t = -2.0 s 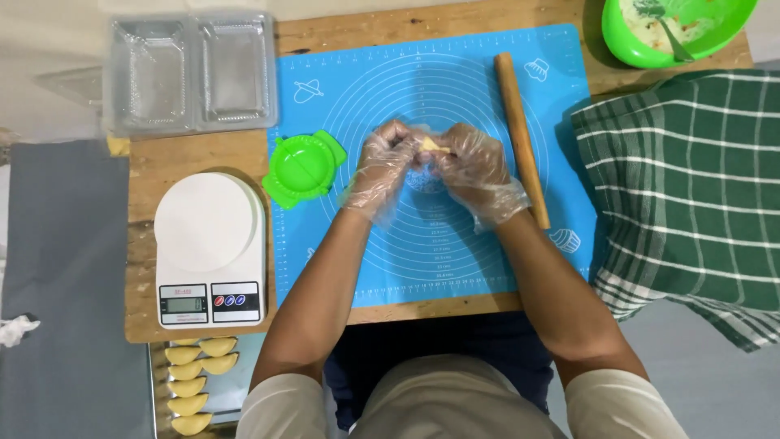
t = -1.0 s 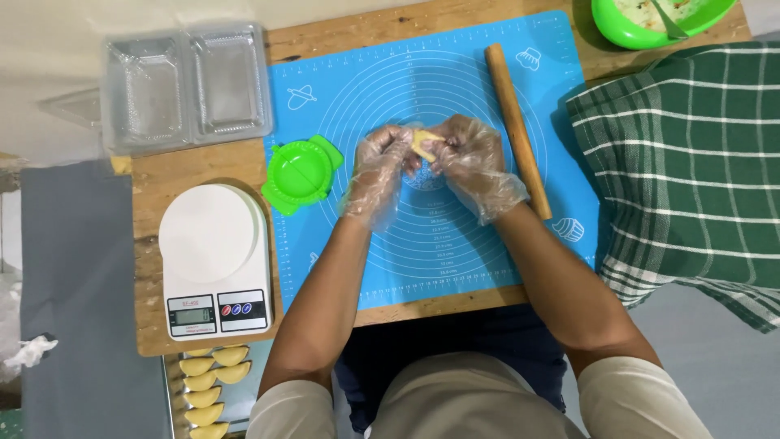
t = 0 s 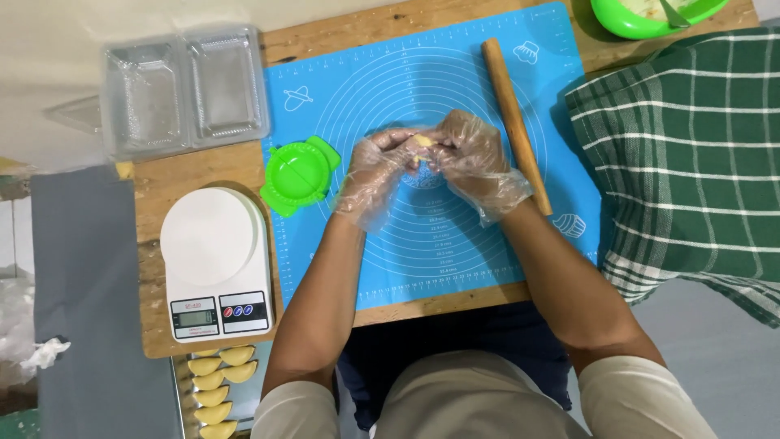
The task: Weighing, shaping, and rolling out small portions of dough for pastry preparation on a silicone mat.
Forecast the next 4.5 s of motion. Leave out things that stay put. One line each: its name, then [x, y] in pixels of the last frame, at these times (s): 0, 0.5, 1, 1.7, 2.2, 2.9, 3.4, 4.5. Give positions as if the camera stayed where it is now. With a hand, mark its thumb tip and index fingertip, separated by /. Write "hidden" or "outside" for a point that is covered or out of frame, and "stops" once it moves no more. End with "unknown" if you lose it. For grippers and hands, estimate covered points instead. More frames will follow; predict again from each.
small piece of yellow dough: [422, 144] [422, 140] [424, 151] [420, 141] [416, 142] [418, 146] [414, 141] [443, 108]
left hand: [423, 139]/[420, 130] [417, 135]/[411, 136] [417, 134]/[411, 132] [415, 136]/[413, 130] [406, 133]/[405, 132] [413, 134]/[410, 135] [414, 133]/[407, 133] [629, 255]/[634, 257]
right hand: [428, 143]/[431, 132] [417, 141]/[418, 138] [432, 132]/[426, 129] [415, 141]/[417, 134] [412, 144]/[411, 131] [416, 141]/[411, 139] [419, 137]/[414, 127] [459, 99]/[454, 102]

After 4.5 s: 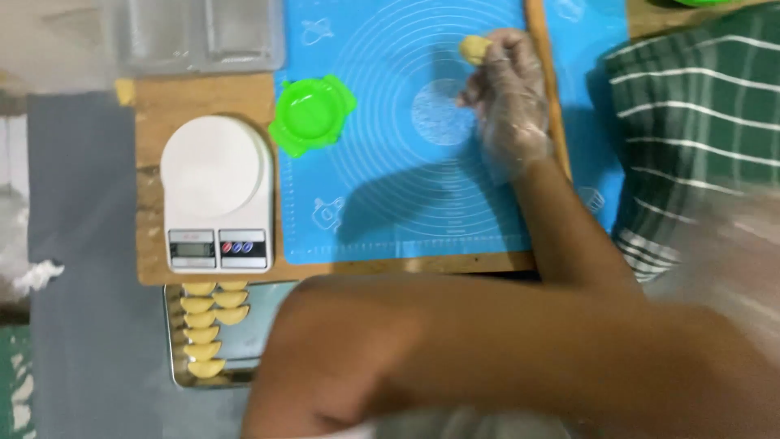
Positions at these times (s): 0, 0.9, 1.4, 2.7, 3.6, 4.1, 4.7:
small piece of yellow dough: [475, 50] [477, 52] [472, 63] [451, 82] [453, 90] [456, 84] [462, 99]
left hand: [652, 223]/[655, 227] [567, 129]/[543, 118] [470, 72]/[466, 62] [458, 89]/[451, 59] [469, 88]/[459, 87] [449, 100]/[446, 87] [455, 92]/[459, 94]
right hand: [495, 41]/[488, 45] [470, 59]/[479, 33] [471, 67]/[475, 45] [453, 93]/[457, 74] [456, 89]/[461, 87] [451, 87]/[467, 94] [449, 96]/[454, 79]

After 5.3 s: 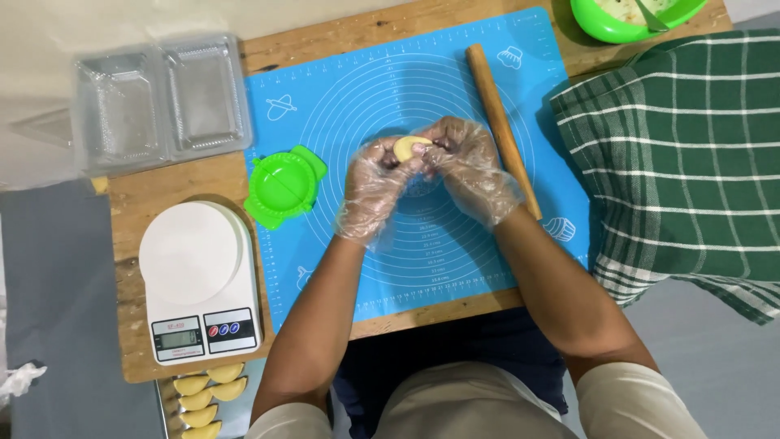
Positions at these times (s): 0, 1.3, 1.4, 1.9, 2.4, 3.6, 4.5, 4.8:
left hand: [432, 156]/[413, 139] [413, 148]/[406, 127] [409, 140]/[402, 126] [416, 149]/[408, 131] [413, 146]/[402, 128] [415, 150]/[405, 132] [424, 147]/[404, 133] [403, 146]/[400, 141]

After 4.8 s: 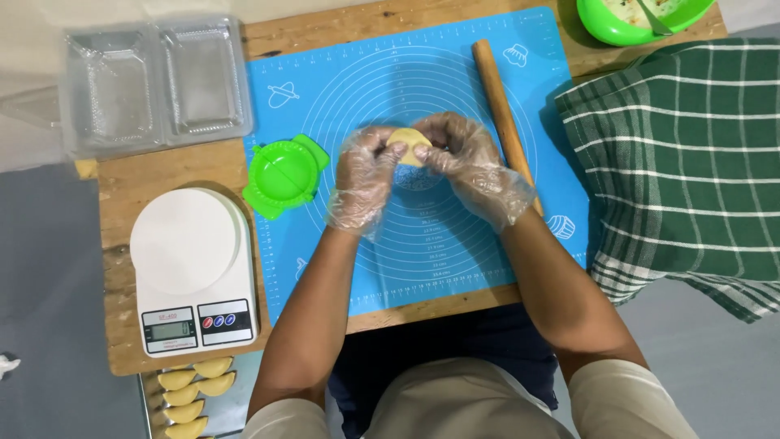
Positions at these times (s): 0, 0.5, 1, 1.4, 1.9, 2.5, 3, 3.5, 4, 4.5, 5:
small piece of yellow dough: [409, 145] [415, 147] [413, 148] [404, 136] [414, 143] [424, 154] [411, 143] [408, 140] [405, 144] [419, 148] [423, 149]
left hand: [408, 140]/[405, 134] [427, 149]/[416, 137] [413, 129]/[408, 121] [412, 139]/[400, 109] [409, 138]/[411, 123] [413, 139]/[419, 143] [415, 133]/[409, 126] [413, 141]/[400, 128] [414, 133]/[405, 124] [415, 141]/[413, 133] [420, 149]/[415, 142]
right hand: [412, 149]/[416, 135] [406, 148]/[416, 129] [411, 142]/[419, 131] [417, 146]/[419, 114] [412, 139]/[415, 132] [410, 135]/[423, 136] [404, 153]/[415, 135] [408, 150]/[420, 143] [417, 139]/[419, 137] [415, 129]/[416, 132] [423, 130]/[420, 132]

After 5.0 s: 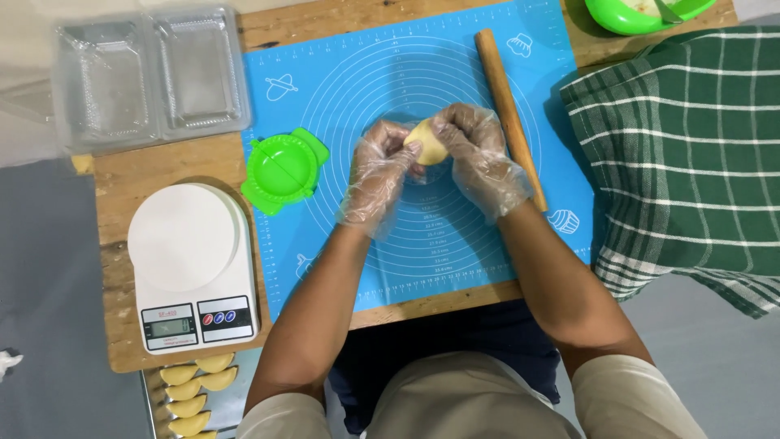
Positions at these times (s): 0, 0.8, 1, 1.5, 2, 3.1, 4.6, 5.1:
small piece of yellow dough: [427, 143] [418, 141] [422, 141] [420, 134] [421, 137] [413, 141] [413, 134] [419, 138]
left hand: [423, 143]/[418, 135] [413, 129]/[411, 121] [426, 133]/[422, 115] [419, 134]/[415, 126] [436, 140]/[420, 126] [410, 127]/[407, 122] [411, 128]/[405, 118] [419, 135]/[412, 124]
right hand: [427, 123]/[423, 125] [413, 145]/[421, 118] [417, 143]/[427, 109] [415, 138]/[425, 123] [418, 132]/[422, 128] [412, 136]/[419, 124] [406, 148]/[417, 126] [408, 152]/[420, 128]

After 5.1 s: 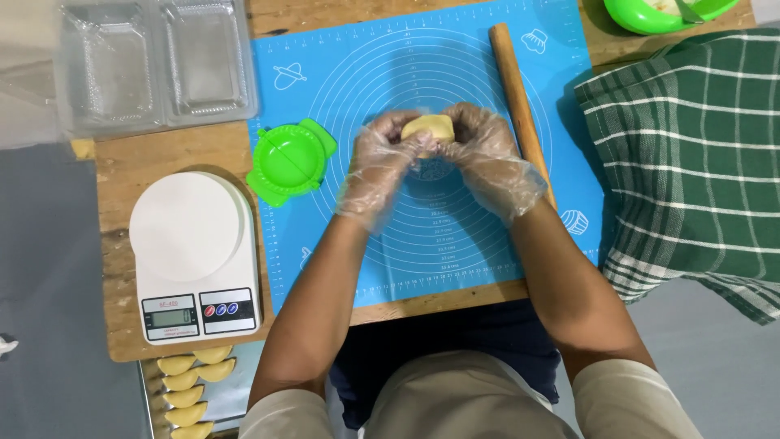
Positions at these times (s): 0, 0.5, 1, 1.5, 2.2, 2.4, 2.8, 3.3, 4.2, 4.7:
left hand: [429, 129]/[422, 117] [429, 129]/[424, 120] [441, 139]/[426, 138] [437, 134]/[422, 136] [422, 114]/[424, 115] [409, 115]/[411, 118] [413, 118]/[413, 116] [433, 131]/[427, 122] [419, 117]/[421, 116] [432, 125]/[420, 115]
right hand: [417, 146]/[429, 122] [423, 135]/[434, 120] [419, 129]/[428, 118] [434, 111]/[428, 110] [421, 133]/[431, 123] [415, 142]/[426, 121] [422, 138]/[429, 120] [434, 126]/[436, 123] [429, 128]/[433, 120] [413, 138]/[424, 114]

